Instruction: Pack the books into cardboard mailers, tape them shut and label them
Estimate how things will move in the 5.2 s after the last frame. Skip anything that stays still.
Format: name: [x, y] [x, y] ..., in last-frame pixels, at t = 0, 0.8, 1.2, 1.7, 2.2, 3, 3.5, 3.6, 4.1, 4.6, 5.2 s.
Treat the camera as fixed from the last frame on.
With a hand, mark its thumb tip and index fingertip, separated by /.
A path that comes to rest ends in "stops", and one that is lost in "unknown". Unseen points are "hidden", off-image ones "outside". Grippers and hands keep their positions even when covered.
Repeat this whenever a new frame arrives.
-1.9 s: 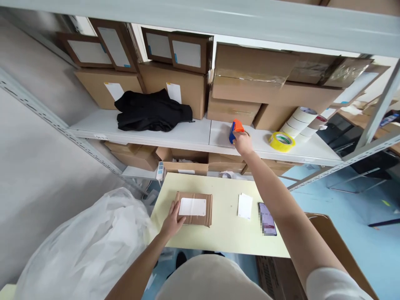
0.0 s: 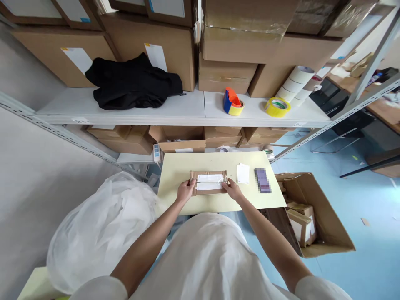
stack of white labels: [243, 173] [243, 173] [243, 173] [242, 174] [245, 175] [253, 169] [253, 169] [254, 170] [253, 170] [252, 170] [250, 174]
white shipping label: hidden hidden hidden hidden hidden [249, 167] [244, 156] [242, 156] [243, 163] [243, 165] [238, 157]
left hand: [194, 180]/[195, 184] [195, 182]/[192, 181] [211, 182]/[208, 172] [223, 185]/[222, 176] [231, 176]/[229, 173] [249, 170]/[247, 170] [253, 175]/[255, 166] [255, 170]/[258, 165] [251, 165]/[248, 169] [249, 163]/[246, 167] [243, 151]/[240, 154]
right hand: [223, 183]/[224, 180] [221, 182]/[223, 178] [237, 179]/[236, 175] [246, 185]/[239, 182] [246, 176]/[244, 178] [254, 170]/[254, 166] [253, 168]/[254, 166] [252, 169]/[253, 168] [253, 171]/[250, 175] [253, 172]/[250, 174] [249, 180]/[249, 174]

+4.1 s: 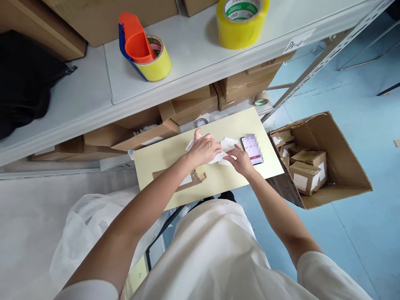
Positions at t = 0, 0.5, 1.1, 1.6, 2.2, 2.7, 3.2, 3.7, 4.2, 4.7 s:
white shipping label: [208, 150] [209, 152] [201, 142] [196, 169] [145, 214] [137, 225] [118, 227] [112, 224] [111, 228] [112, 228]
left hand: [220, 150]/[218, 155] [217, 147]/[215, 153] [205, 132]/[205, 135] [180, 177]/[181, 170] [134, 235]/[148, 222] [125, 246]/[141, 234] [122, 241]/[134, 238] [118, 239]/[131, 235] [118, 240]/[128, 238] [114, 248]/[128, 244]
right hand: [224, 157]/[224, 160] [224, 157]/[224, 159] [225, 166]/[225, 156] [208, 165]/[214, 151] [152, 228]/[148, 223] [143, 240]/[140, 234] [128, 245]/[127, 238] [124, 244]/[122, 235] [123, 245]/[122, 236] [123, 247]/[126, 238]

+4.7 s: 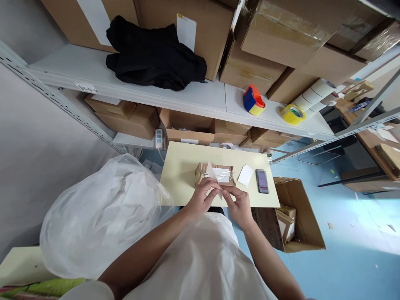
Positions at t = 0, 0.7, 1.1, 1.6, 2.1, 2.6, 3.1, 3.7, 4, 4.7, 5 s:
taped cardboard mailer: [216, 175] [216, 175] [216, 175] [216, 175] [216, 175] [216, 175] [216, 175] [216, 175] [216, 175] [217, 176] [221, 182]
white shipping label: [213, 178] [229, 171] [247, 171] [238, 168] [231, 181] [223, 194] [218, 176] [219, 174] [217, 174] [216, 176] [220, 182]
white label backing paper: hidden [206, 162] [190, 123] hidden hidden hidden hidden hidden hidden hidden hidden
left hand: [219, 189]/[220, 194] [195, 154]/[193, 156] [188, 124]/[189, 126] [229, 168]/[226, 163] [221, 180]/[219, 182] [211, 190]/[207, 190] [207, 174]/[204, 170] [212, 177]/[213, 169] [214, 180]/[214, 168] [204, 180]/[198, 169] [206, 185]/[204, 173]
right hand: [223, 192]/[219, 190] [245, 175]/[241, 181] [254, 173]/[250, 179] [246, 169]/[241, 173] [240, 186]/[241, 180] [237, 189]/[238, 189] [229, 173]/[231, 173] [224, 176]/[227, 168] [218, 181]/[222, 170] [235, 178]/[236, 173] [236, 185]/[233, 180]

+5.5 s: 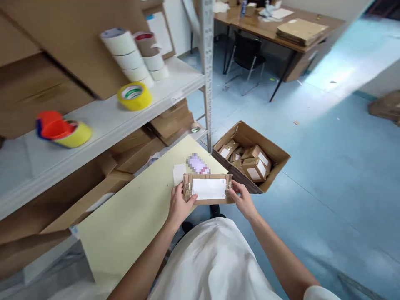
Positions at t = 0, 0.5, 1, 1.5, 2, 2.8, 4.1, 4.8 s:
taped cardboard mailer: [208, 188] [252, 149] [228, 139] hidden hidden hidden hidden hidden
white shipping label: [209, 188] [251, 149] hidden hidden hidden hidden hidden hidden
cookbook with orange title: hidden hidden hidden outside outside outside outside [90, 279]
left hand: [194, 195]/[183, 183] [239, 142]/[234, 138] [182, 182]/[178, 174] outside outside outside outside outside/[102, 299]
right hand: [230, 190]/[229, 181] [262, 159]/[264, 153] [221, 165]/[219, 160] outside outside outside outside [93, 235]/[105, 226]

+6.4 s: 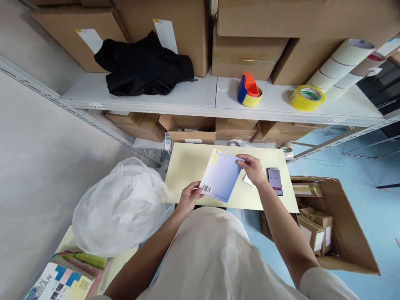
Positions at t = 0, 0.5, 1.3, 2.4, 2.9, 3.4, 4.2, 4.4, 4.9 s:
cookbook with orange title: [221, 175] [222, 176] [221, 179] [220, 179] [216, 177] [193, 165] [183, 157] stops
left hand: [203, 188]/[203, 184] [203, 191]/[202, 187] [203, 192]/[207, 186] [205, 187]/[204, 178] [202, 187]/[202, 176] [181, 174]/[183, 166] [173, 166]/[177, 161] [172, 166]/[176, 162] [194, 159]/[196, 155]
right hand: [236, 162]/[236, 157] [241, 160]/[238, 156] [225, 160]/[224, 159] [233, 186]/[230, 178] [230, 183]/[225, 176] [200, 172]/[200, 168] [191, 163]/[190, 160] [192, 163]/[193, 159] [213, 165]/[213, 163]

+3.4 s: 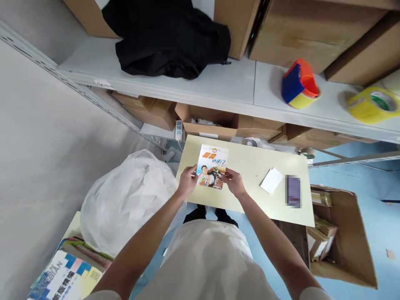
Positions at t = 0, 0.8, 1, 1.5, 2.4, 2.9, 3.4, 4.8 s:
orange and blue tape dispenser: [300, 85] [300, 85] [300, 85] [300, 85] [311, 83] [270, 174] [258, 181] [256, 187]
cookbook with orange title: [212, 167] [197, 152] stops
left hand: [198, 175]/[200, 165] [185, 160]/[189, 155] [184, 161]/[188, 156] [213, 160]/[215, 155] [308, 95]/[300, 79] [262, 186]/[258, 172] [251, 193]/[249, 181] [207, 226]/[207, 214]
right hand: [220, 175]/[219, 170] [205, 160]/[204, 156] [206, 160]/[207, 155] [236, 170]/[235, 167] unknown

